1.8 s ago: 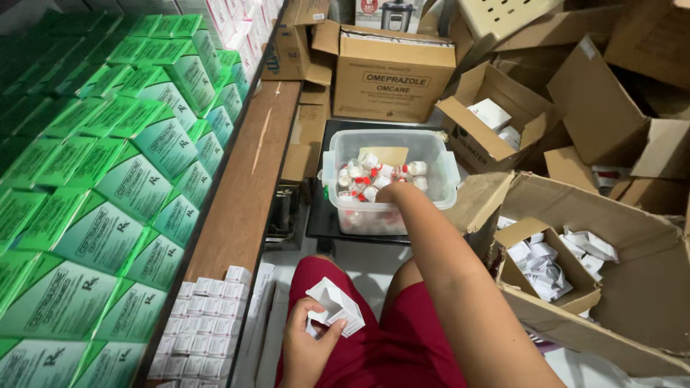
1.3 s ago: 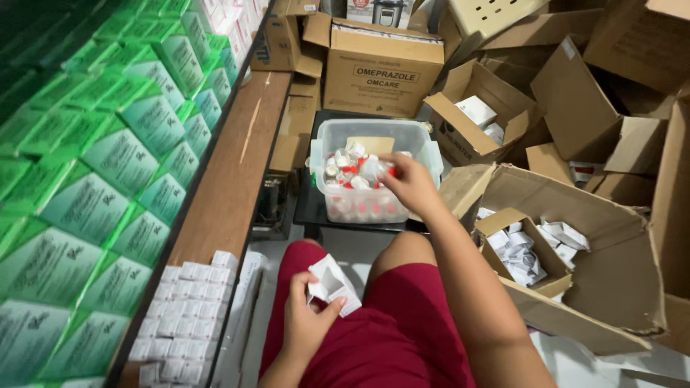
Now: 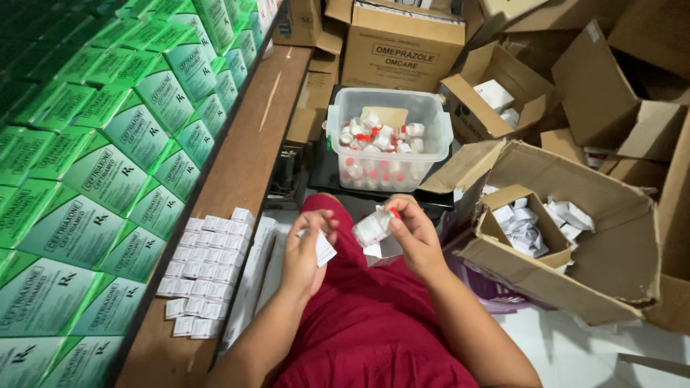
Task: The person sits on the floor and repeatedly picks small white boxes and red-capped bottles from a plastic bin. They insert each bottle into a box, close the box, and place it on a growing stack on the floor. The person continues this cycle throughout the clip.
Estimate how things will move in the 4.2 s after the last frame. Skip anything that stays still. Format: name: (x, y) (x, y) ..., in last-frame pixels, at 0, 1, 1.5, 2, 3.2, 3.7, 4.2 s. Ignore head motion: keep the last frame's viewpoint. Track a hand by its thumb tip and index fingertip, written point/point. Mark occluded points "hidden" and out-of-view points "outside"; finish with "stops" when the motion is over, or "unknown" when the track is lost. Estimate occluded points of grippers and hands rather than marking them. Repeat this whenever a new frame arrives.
small white medicine box: (383, 251) (380, 239) (374, 254) (378, 247) (355, 252) (350, 253) (338, 239)
red-capped glass vial: (375, 226) (340, 240) (349, 235) (359, 238) (381, 235) (375, 245) (348, 242)
folded white paper leaflet: (323, 248) (329, 241) (339, 236) (347, 243) (370, 238) hidden hidden
left hand: (316, 220)/(321, 221) (341, 260)/(320, 236) (353, 254)/(331, 234) (361, 252)/(324, 251) (365, 268)/(349, 237) (356, 272)/(343, 243) (337, 265)/(327, 244)
right hand: (392, 224)/(387, 215) (373, 215)/(376, 207) (371, 232)/(362, 220) (348, 260)/(356, 226) (375, 258)/(379, 226) (367, 274)/(369, 233) (345, 265)/(346, 227)

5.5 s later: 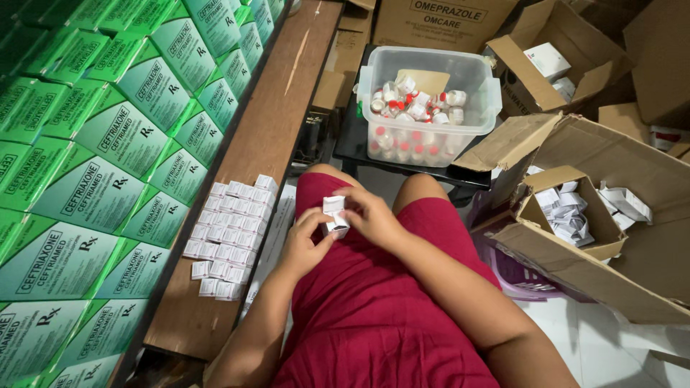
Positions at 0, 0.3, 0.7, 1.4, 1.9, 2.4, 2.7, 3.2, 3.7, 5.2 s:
small white medicine box: (335, 218) (326, 222) (330, 220) (247, 238) hidden hidden hidden hidden hidden hidden
folded white paper leaflet: hidden hidden hidden hidden hidden hidden hidden hidden (585, 191) (467, 219)
large torn cardboard box: (598, 216) (598, 216) (598, 216) (598, 216) (598, 216) (598, 216) (598, 216) (598, 216) (598, 216) (578, 277)
purple plastic basket: (520, 280) (520, 280) (520, 280) (520, 280) (520, 280) (520, 280) (520, 280) (520, 280) (520, 280) (500, 325)
left hand: (333, 236)/(328, 221) (324, 233)/(308, 207) (329, 235)/(319, 205) (257, 246)/(241, 230) (194, 273)/(188, 270) (231, 240)/(228, 236) (267, 223)/(268, 224) (333, 212)/(338, 208) (416, 232)/(421, 200) (465, 212)/(473, 203)
right hand: (343, 211)/(337, 193) (336, 229)/(323, 213) (338, 227)/(322, 213) (332, 235)/(317, 206) (336, 235)/(323, 215) (372, 207)/(369, 187) (543, 181)/(554, 168) (548, 206)/(559, 203) (604, 201)/(608, 189) (481, 338)/(485, 309)

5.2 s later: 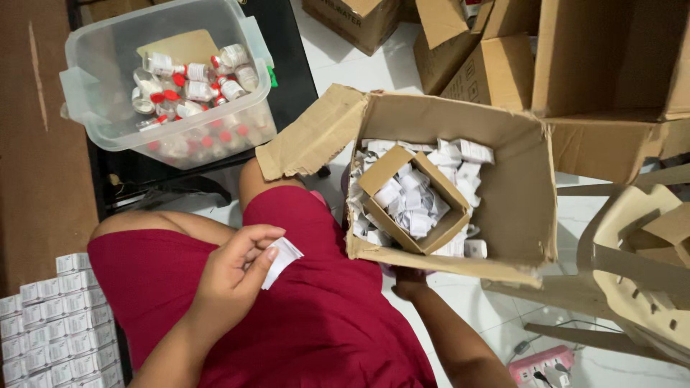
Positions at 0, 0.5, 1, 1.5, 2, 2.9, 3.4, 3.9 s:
folded white paper leaflet: (279, 260) (291, 254) (285, 255) (278, 262) (237, 246) (225, 275) (202, 280) hidden
small white medicine box: hidden hidden hidden hidden (357, 163) (251, 301) (239, 306) (239, 297)
small cardboard box of leaflets: (415, 200) (415, 200) (459, 196) (460, 203) (448, 219) stops
left hand: (273, 253)/(279, 235) (288, 247)/(293, 237) (279, 247)/(285, 245) (271, 258)/(283, 253) (234, 256)/(240, 233) (264, 309)/(227, 271) (242, 305)/(209, 281) (263, 318)/(234, 286)
right hand: (390, 289)/(385, 258) (442, 223)/(428, 202) (485, 180)/(476, 169) (418, 165)/(426, 156) (360, 186)/(364, 155) (238, 336)/(246, 266) (260, 341)/(256, 322) (251, 294)/(249, 261)

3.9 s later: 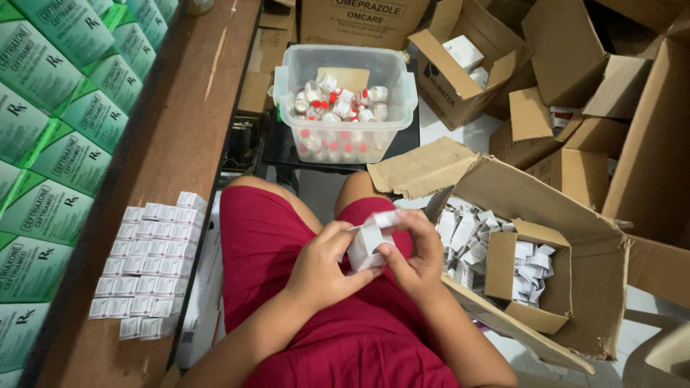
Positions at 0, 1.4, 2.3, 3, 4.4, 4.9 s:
folded white paper leaflet: hidden (342, 252) hidden hidden (334, 202) (334, 209)
small white medicine box: (369, 245) (368, 242) (353, 222) (369, 230) (362, 218) (355, 224)
left hand: (374, 272)/(361, 237) (375, 267)/(362, 234) (356, 243)/(365, 235) (376, 256)/(364, 217) (345, 229)/(343, 202) (337, 230)/(349, 210)
right hand: (382, 244)/(399, 215) (389, 240)/(375, 231) (361, 246)/(353, 235) (376, 208)/(366, 206) (372, 214)/(362, 201) (365, 213)/(351, 214)

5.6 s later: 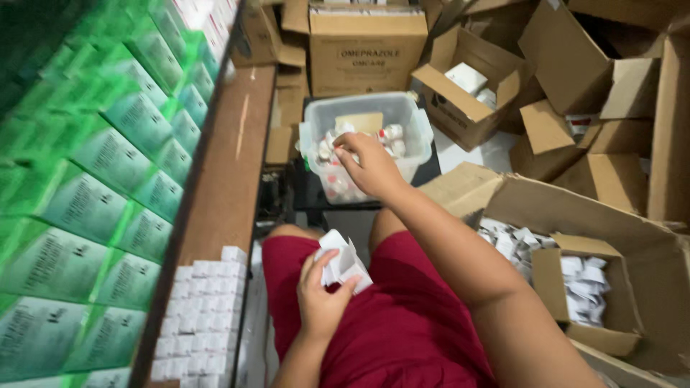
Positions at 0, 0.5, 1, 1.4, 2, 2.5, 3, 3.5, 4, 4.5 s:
folded white paper leaflet: hidden hidden hidden hidden (338, 281) (346, 250) (345, 253) (352, 261) (354, 266) (336, 260)
small white medicine box: (344, 263) (330, 270) (330, 270) (334, 271) (349, 292) (350, 284) (353, 287) (358, 290) (344, 274) (332, 258)
red-capped glass vial: hidden hidden hidden (344, 131) (354, 265) (359, 243) (354, 243) (360, 246) (366, 260) (349, 258)
left hand: (355, 277)/(334, 251) (342, 284)/(322, 257) (346, 289)/(323, 261) (347, 290)/(324, 261) (355, 297)/(336, 265) (359, 295)/(327, 244) (358, 298)/(340, 241) (364, 300)/(343, 245) (362, 286)/(341, 250) (347, 277)/(316, 260)
right hand: (343, 156)/(342, 150) (327, 161)/(329, 169) (324, 163)/(329, 169) (338, 137)/(347, 133) (357, 278)/(341, 236) (363, 248)/(353, 222) (352, 264)/(351, 215) (357, 274)/(349, 225) (366, 288)/(354, 246) (341, 286)/(341, 247)

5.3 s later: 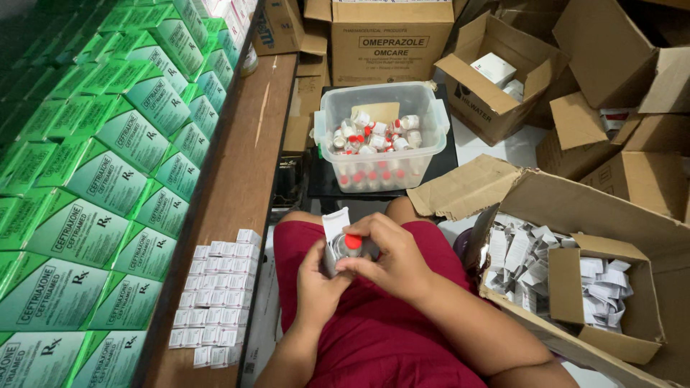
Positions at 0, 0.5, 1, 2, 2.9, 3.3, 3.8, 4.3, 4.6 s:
small white medicine box: (340, 248) (335, 246) (364, 263) (337, 254) (173, 375) hidden hidden hidden hidden
red-capped glass vial: (350, 247) (338, 252) (364, 266) hidden hidden hidden hidden hidden hidden
left hand: (356, 266)/(341, 234) (351, 267)/(333, 241) (367, 284)/(355, 248) (350, 267)/(333, 241) (183, 366)/(158, 387) (181, 344)/(160, 358) (322, 248)/(306, 233) (390, 242)/(378, 219) (394, 248)/(385, 225)
right hand: (339, 268)/(352, 235) (340, 286)/(333, 241) (366, 246)/(369, 212) (347, 262)/(340, 250) (338, 270)/(331, 258) (324, 285)/(315, 274) (480, 218)/(477, 206) (581, 260)/(585, 264) (573, 260)/(585, 266)

